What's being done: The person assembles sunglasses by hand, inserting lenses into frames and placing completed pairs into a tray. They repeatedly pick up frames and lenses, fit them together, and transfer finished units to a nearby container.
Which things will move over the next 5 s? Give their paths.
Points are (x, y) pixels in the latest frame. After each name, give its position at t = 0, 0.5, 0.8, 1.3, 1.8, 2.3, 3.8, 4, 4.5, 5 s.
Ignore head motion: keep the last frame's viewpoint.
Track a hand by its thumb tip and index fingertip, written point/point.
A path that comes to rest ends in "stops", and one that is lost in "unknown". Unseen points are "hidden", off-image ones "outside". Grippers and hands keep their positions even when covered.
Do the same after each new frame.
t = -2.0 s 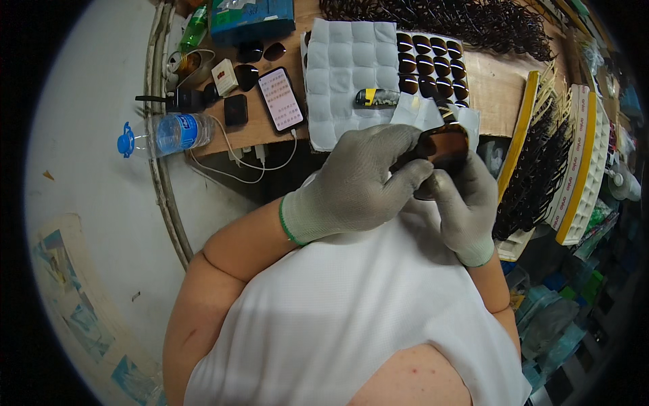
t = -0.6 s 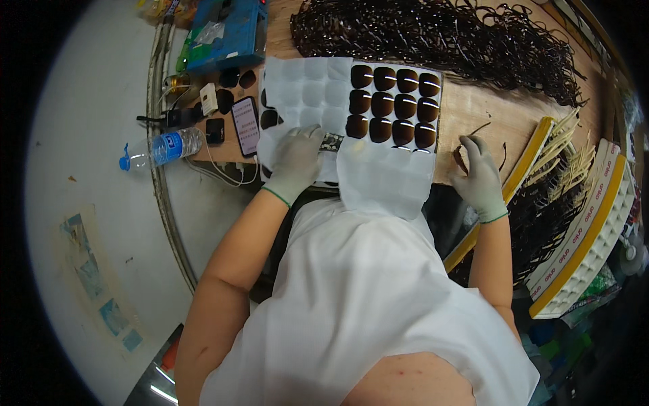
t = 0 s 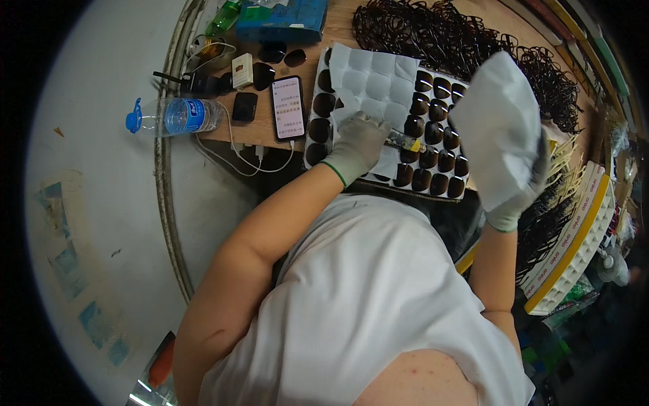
white tissue sheet: (499, 127) (382, 83) (377, 53) (534, 224) (439, 237) (483, 211) hidden hidden hidden hidden
white tissue sheet: (373, 91) (354, 117) (367, 91) (496, 214) (434, 228) (482, 211) hidden hidden hidden hidden
yellow and black utility knife: (400, 140) (405, 147) (409, 151) (361, 160) (349, 149) stops
brown sunglasses frame: hidden hidden hidden hidden hidden hidden (287, 153) (315, 158) (401, 198) (454, 202)
brown tinted lens: (424, 81) (424, 81) (424, 81) (424, 81) (424, 81) (424, 81) (408, 123) (351, 156) (406, 192) (455, 196)
left hand: (378, 137)/(383, 129) (392, 141)/(388, 117) (385, 152)/(391, 140) (337, 168)/(340, 149) (332, 158)/(336, 135) (338, 159)/(332, 132) (283, 176)/(289, 168) (301, 167)/(312, 159) (386, 204)/(394, 203) (446, 209)/(440, 215)
right hand: (511, 150)/(527, 127) (336, 104)/(360, 99) (382, 71)/(390, 70) (507, 247)/(521, 235) (439, 249)/(445, 242) (457, 205)/(477, 211) (399, 128)/(404, 120) (363, 158)/(368, 146) (423, 198)/(408, 190) (473, 207)/(459, 201)

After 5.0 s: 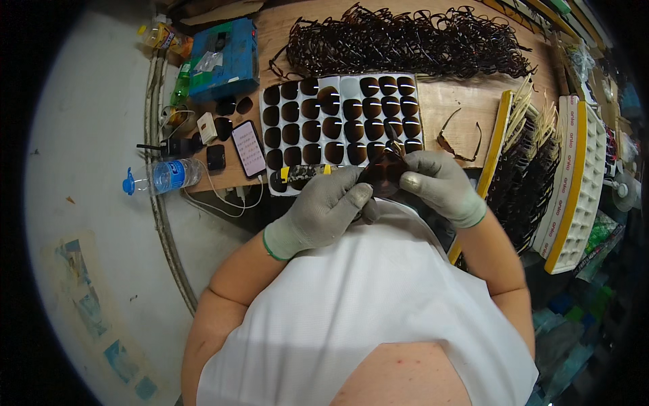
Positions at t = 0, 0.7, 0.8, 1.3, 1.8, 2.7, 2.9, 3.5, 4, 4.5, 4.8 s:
brown sunglasses frame: (379, 179) (301, 204) (289, 207) (268, 209) (270, 206) (419, 160) (438, 158) (333, 189) (279, 204) (268, 215) (262, 231)
brown tinted lens: (383, 174) (321, 194) (312, 197) (292, 197) (296, 193) (410, 179) (407, 171) hidden hidden hidden hidden
brown tinted lens: (329, 94) (329, 94) (329, 94) (329, 94) (329, 94) (324, 92) (322, 88) (327, 190) (300, 199) (291, 208) (286, 217)
left hand: (366, 186)/(372, 195) (304, 211)/(317, 211) (294, 214)/(307, 214) (274, 213)/(291, 208) (283, 210)/(298, 196) (325, 97)/(309, 86) (324, 92)/(313, 90) (312, 183)/(322, 176) (282, 206)/(303, 200) (272, 222)/(292, 216) (270, 230)/(287, 224)
right hand: (400, 176)/(391, 177) (337, 197)/(329, 191) (326, 202)/(319, 195) (302, 204)/(292, 194) (297, 218)/(295, 200) (411, 194)/(414, 159) (407, 184)/(411, 148) (341, 209)/(328, 203) (318, 213)/(302, 203) (311, 220)/(297, 213) (303, 231)/(290, 225)

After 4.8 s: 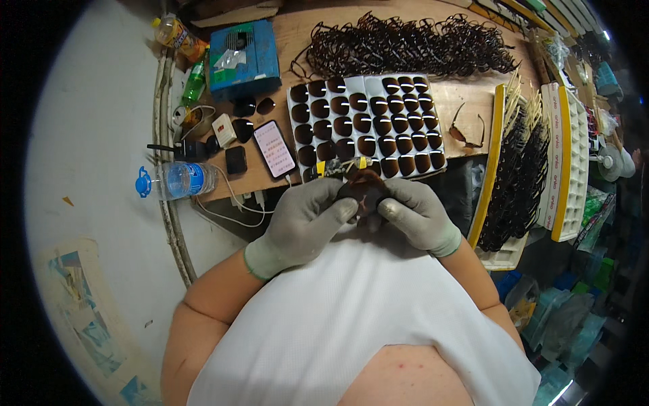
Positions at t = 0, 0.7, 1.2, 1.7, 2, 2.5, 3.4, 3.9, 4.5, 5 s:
brown sunglasses frame: (365, 195) (377, 209) (363, 201) (368, 195) (369, 200) (393, 179) (466, 141) (469, 134) stops
brown sunglasses frame: hidden hidden hidden hidden hidden (302, 65) (302, 65) (294, 67) (309, 168) (343, 175)
brown tinted lens: (365, 191) (365, 211) (361, 202) (371, 199) (374, 205) (398, 178) hidden hidden hidden hidden
brown tinted lens: (378, 105) (378, 105) (378, 105) (378, 105) (378, 105) (378, 105) (378, 105) (378, 105) (382, 108) (366, 178)
left hand: (354, 204)/(361, 201) (360, 214)/(374, 211) (362, 193)/(364, 203) (368, 186)/(368, 197) (370, 191)/(357, 207) (381, 192)/(382, 189) (303, 65)/(299, 62) (292, 55)/(284, 55) (322, 177)/(321, 165) (340, 187)/(345, 175)
right hand: (385, 202)/(365, 201) (394, 220)/(380, 217) (376, 214)/(368, 210) (379, 212)/(369, 208) (372, 217)/(364, 210) (386, 203)/(384, 190) (465, 149)/(465, 139) (438, 129)/(438, 118) (381, 117)/(383, 110) (381, 180)/(382, 162)

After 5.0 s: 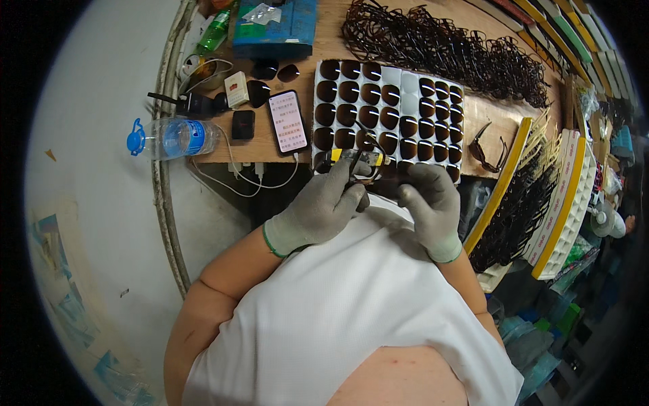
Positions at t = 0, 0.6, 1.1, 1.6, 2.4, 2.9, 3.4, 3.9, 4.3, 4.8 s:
brown sunglasses frame: (363, 175) (424, 186) (439, 198) (428, 200) (433, 201) (432, 186) (416, 194) (420, 190) (424, 184) (432, 201)
brown tinted lens: (388, 186) (436, 184) (450, 197) (439, 200) (446, 200) (443, 187) (426, 194) (430, 189) (431, 183) (441, 204)
left hand: (359, 188)/(365, 175) (424, 197)/(424, 188) (440, 217)/(438, 205) (430, 218)/(430, 205) (435, 218)/(437, 207) (433, 205)/(433, 206) (410, 222)/(410, 205) (419, 209)/(425, 191) (416, 203)/(416, 199) (429, 227)/(430, 210)
right hand: (403, 191)/(407, 172) (449, 190)/(444, 166) (459, 197)/(446, 197) (451, 199)/(439, 198) (459, 203)/(443, 199) (450, 193)/(441, 200) (437, 199)/(423, 206) (445, 185)/(427, 194) (442, 191)/(430, 198) (447, 227)/(433, 210)

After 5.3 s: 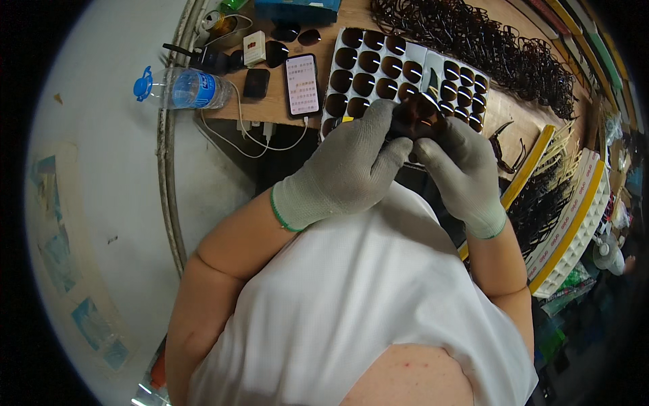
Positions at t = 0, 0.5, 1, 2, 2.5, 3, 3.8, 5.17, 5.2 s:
brown sunglasses: (503, 164) (503, 164) (503, 164) (503, 164) (503, 164) (503, 164) (503, 164) (466, 172) (464, 179)
brown sunglasses frame: (506, 159) (506, 159) (506, 159) (506, 159) (506, 159) (506, 159) (506, 159) (470, 168) (469, 175)
brown sunglasses frame: (416, 122) (386, 143) (483, 148) (422, 162) (397, 165) (402, 181) (445, 193) (469, 167) (468, 172)
brown tinted lens: (417, 117) (387, 140) (487, 151) hidden hidden hidden hidden hidden hidden
brown tinted lens: (412, 72) (412, 72) (405, 72) (415, 150) (399, 160) (404, 177) (447, 188) hidden hidden
left hand: (407, 145)/(407, 124) (371, 155)/(382, 133) (413, 80)/(391, 62) (405, 148)/(406, 135) (385, 156)/(386, 169) (390, 179)/(390, 180) (431, 197)/(436, 178) (428, 169)/(433, 159) (429, 172)/(435, 163)
right hand: (423, 146)/(416, 135) (391, 159)/(410, 123) (498, 161)/(499, 159) (424, 184)/(415, 168) (406, 182)/(389, 169) (399, 202)/(391, 187) (427, 211)/(432, 194) (475, 191)/(478, 184) (473, 198)/(477, 193)

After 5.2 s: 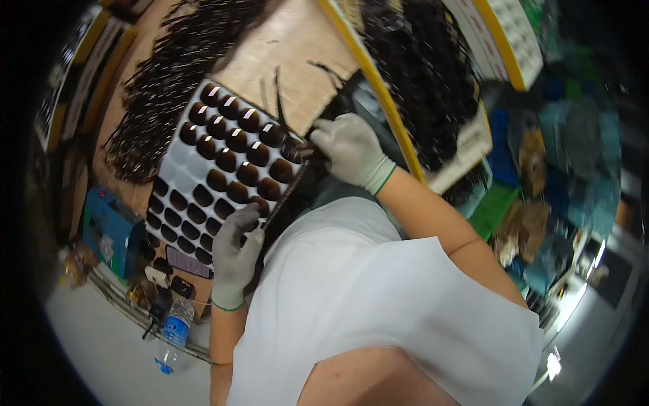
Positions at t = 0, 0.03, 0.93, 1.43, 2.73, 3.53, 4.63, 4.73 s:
brown sunglasses: (302, 154) (307, 164) (451, 128) hidden hidden hidden hidden hidden
brown sunglasses frame: (299, 148) (303, 157) (450, 121) hidden hidden hidden hidden hidden
brown sunglasses frame: (296, 150) (299, 157) (451, 135) hidden hidden hidden hidden hidden
brown sunglasses frame: hidden hidden hidden hidden (119, 146) (219, 245) (225, 272) (224, 269)
brown tinted lens: (216, 180) (216, 180) hidden hidden (218, 184) (231, 201) (219, 272) (218, 269)
left hand: (259, 233)/(256, 215) (263, 232)/(261, 214) (403, 233)/(393, 219) (393, 241)/(382, 227) (125, 146)/(124, 155) (225, 250)/(213, 238) (224, 297)/(235, 294) (222, 296)/(233, 291)
right hand: (331, 150)/(324, 143) (336, 160)/(331, 152) (460, 140)/(457, 131) (466, 138)/(480, 121) (224, 185)/(224, 175) (246, 196)/(226, 181) (232, 260)/(246, 266) (234, 258)/(247, 267)

